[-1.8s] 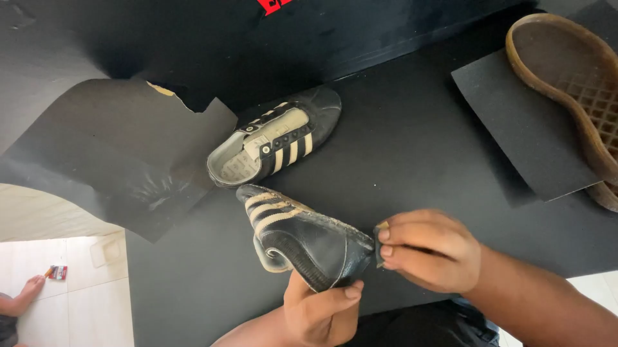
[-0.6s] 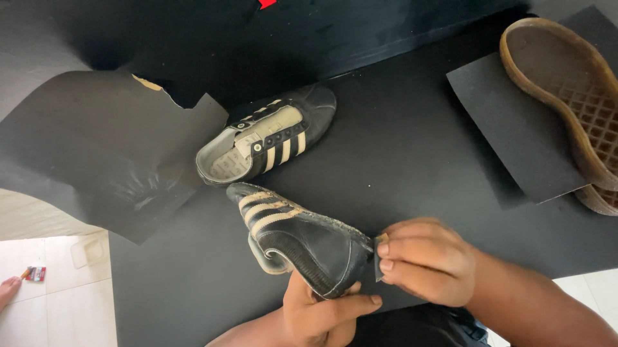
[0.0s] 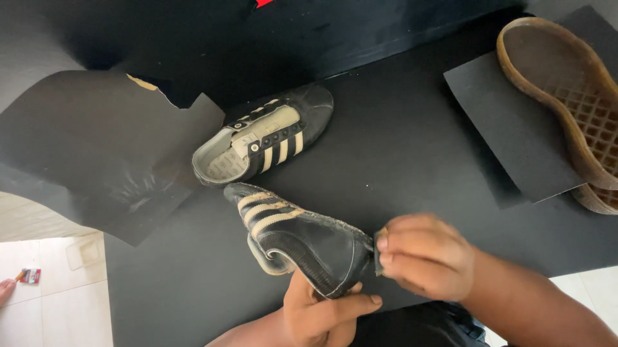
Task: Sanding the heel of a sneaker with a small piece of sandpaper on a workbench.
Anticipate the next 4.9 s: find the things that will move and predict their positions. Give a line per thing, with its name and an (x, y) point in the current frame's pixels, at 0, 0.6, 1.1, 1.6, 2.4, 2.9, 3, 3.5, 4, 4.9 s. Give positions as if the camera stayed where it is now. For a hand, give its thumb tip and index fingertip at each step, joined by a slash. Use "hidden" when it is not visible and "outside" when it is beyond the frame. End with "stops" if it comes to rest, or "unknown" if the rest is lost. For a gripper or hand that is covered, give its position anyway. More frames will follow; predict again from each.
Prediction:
small piece of sandpaper: (378, 254) (378, 251) (380, 232) (380, 246) (379, 260) (384, 236) (378, 260) (381, 241) stops
left hand: (364, 294)/(380, 298) (368, 285)/(382, 297) (359, 279)/(380, 293) (367, 290)/(380, 292) (359, 287)/(378, 292) (356, 280)/(378, 289) (364, 288)/(379, 288) (353, 280)/(378, 288) stops
right hand: (385, 264)/(387, 256) (383, 256)/(385, 254) (386, 244)/(386, 241) (383, 253)/(387, 249) (388, 261)/(387, 267) (388, 246)/(388, 243) (389, 262)/(386, 270) (383, 252)/(386, 248) (384, 251)/(389, 247) (382, 248)/(386, 242)

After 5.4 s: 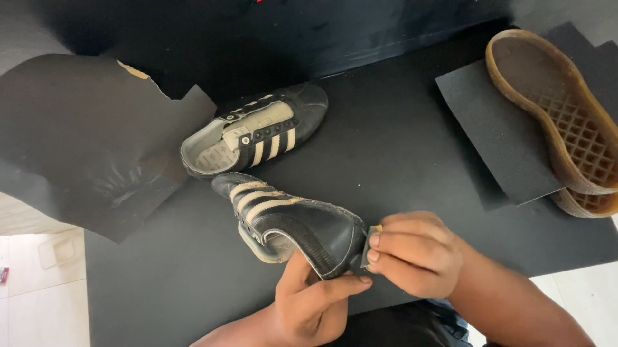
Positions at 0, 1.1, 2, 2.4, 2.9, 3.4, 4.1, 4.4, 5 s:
black sneaker with cream stripes: (291, 226) (292, 224) (292, 224) (292, 225) (288, 221) (280, 224) (300, 278) (300, 269) (298, 255)
small piece of sandpaper: (369, 248) (370, 227) (370, 229) (377, 208) (385, 225) (372, 254) (380, 247) (371, 235) (358, 210)
left hand: (345, 269)/(367, 279) (342, 265)/(370, 277) (347, 266)/(370, 276) (339, 265)/(367, 277) (331, 260)/(357, 260) (294, 250)/(318, 227) (297, 227)/(323, 201) (308, 233)/(319, 184) (307, 210)/(312, 175)
right hand: (373, 248)/(375, 254) (374, 235)/(375, 236) (376, 238)/(377, 237) (388, 218)/(386, 214) (398, 233)/(394, 225) (379, 258)/(383, 260) (392, 251)/(389, 250) (381, 242)/(379, 241) (366, 207)/(363, 207)

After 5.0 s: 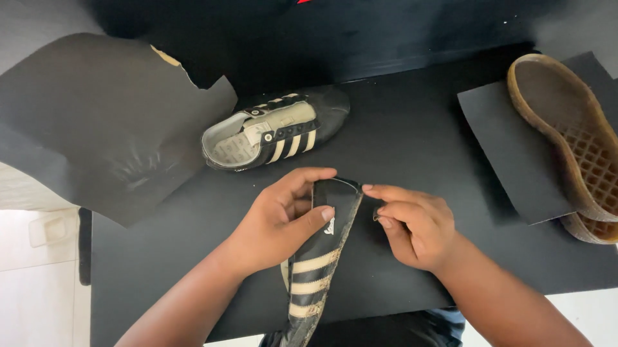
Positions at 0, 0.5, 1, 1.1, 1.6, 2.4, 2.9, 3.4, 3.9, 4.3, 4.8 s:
black sneaker with cream stripes: (317, 254) (313, 255) (304, 268) (302, 269) (305, 265) (312, 256) (315, 247) (317, 247) (317, 252) (319, 255) (323, 261)
small piece of sandpaper: (378, 215) (377, 219) (370, 238) (369, 239) (361, 206) (360, 195) (356, 202) (356, 196) (358, 204) (359, 195) (359, 214)
left hand: (330, 210)/(336, 175) (314, 200)/(334, 177) (336, 215)/(327, 180) (341, 223)/(352, 197) (342, 218)/(352, 202) (342, 208)/(348, 195) (342, 203)/(349, 197) (341, 209)/(349, 200) (343, 204)/(347, 197) stops
right hand: (387, 213)/(383, 212) (391, 221)/(387, 218) (382, 240)/(377, 238) (381, 241)/(375, 240) (366, 204)/(363, 203) (366, 191)/(362, 188) (363, 199)/(356, 196) (366, 199)/(359, 197) (364, 204)/(355, 208) (366, 199)/(357, 201) (366, 212)/(357, 220)

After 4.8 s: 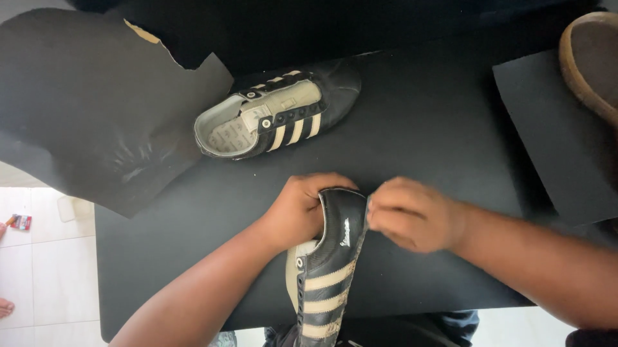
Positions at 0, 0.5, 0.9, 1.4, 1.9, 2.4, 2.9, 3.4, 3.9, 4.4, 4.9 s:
small piece of sandpaper: (368, 213) (367, 226) (366, 215) (365, 235) (372, 214) (371, 214) (366, 236) (371, 207) (368, 237) (372, 209) (372, 226)
left hand: (350, 199)/(356, 192) (350, 199)/(359, 194) (348, 198)/(354, 191) (346, 198)/(354, 191) (343, 197)/(354, 188) (346, 196)/(354, 187) (344, 201)/(354, 192) (344, 201)/(353, 191) (334, 202)/(356, 196) (343, 200)/(353, 190) (342, 199)/(353, 190)
right hand: (375, 210)/(365, 221) (374, 233)/(366, 237) (375, 220)/(366, 227) (369, 237)/(367, 247) (376, 221)/(372, 228) (374, 225)/(370, 235) (366, 242)/(367, 247) (380, 218)/(375, 218) (370, 242)/(375, 241) (375, 217)/(371, 224) (375, 242)/(374, 242)

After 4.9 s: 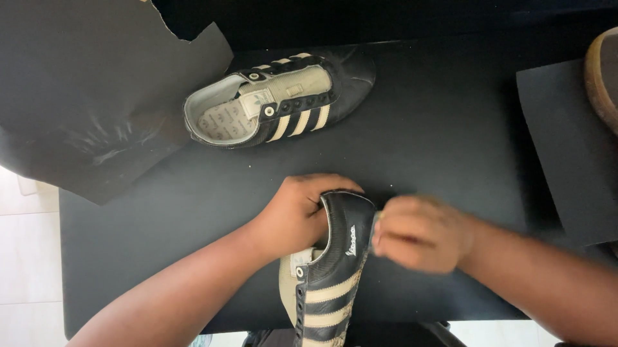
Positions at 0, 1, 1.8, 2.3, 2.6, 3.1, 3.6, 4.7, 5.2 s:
small piece of sandpaper: (375, 232) (379, 210) (382, 203) (378, 200) (377, 209) (378, 217) (377, 202) (376, 227) (377, 210)
right hand: (377, 250)/(377, 249) (382, 221)/(378, 224) (390, 203)/(386, 199) (384, 202)/(377, 198) (380, 221)/(374, 218) (385, 226)/(376, 224) (386, 201)/(379, 203) (384, 245)/(373, 241) (384, 214)/(376, 211)

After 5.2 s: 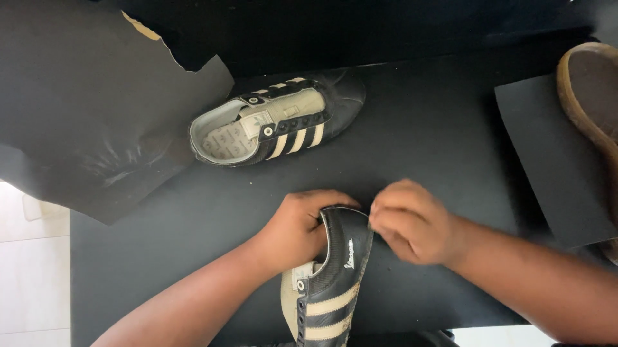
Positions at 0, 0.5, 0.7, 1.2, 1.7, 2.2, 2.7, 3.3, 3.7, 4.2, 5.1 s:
small piece of sandpaper: (371, 220) (370, 235) (369, 236) (370, 220) (369, 238) (371, 222) (371, 237) (370, 240) (370, 237) (368, 242) (369, 235)
left hand: (346, 218)/(358, 209) (344, 217)/(358, 208) (343, 216)/(357, 207) (345, 217)/(358, 207) (343, 219)/(357, 208) (341, 217)/(357, 208) (344, 217)/(356, 207) (344, 218)/(356, 210) (330, 220)/(357, 210) (331, 219)/(357, 210) (342, 219)/(357, 206)
right hand: (377, 223)/(370, 221) (376, 239)/(368, 240) (376, 246)/(368, 243) (379, 219)/(370, 222) (376, 252)/(368, 250) (380, 226)/(371, 226) (379, 246)/(369, 246) (377, 253)/(368, 251) (385, 249)/(375, 243) (382, 253)/(373, 251) (378, 242)/(369, 240)

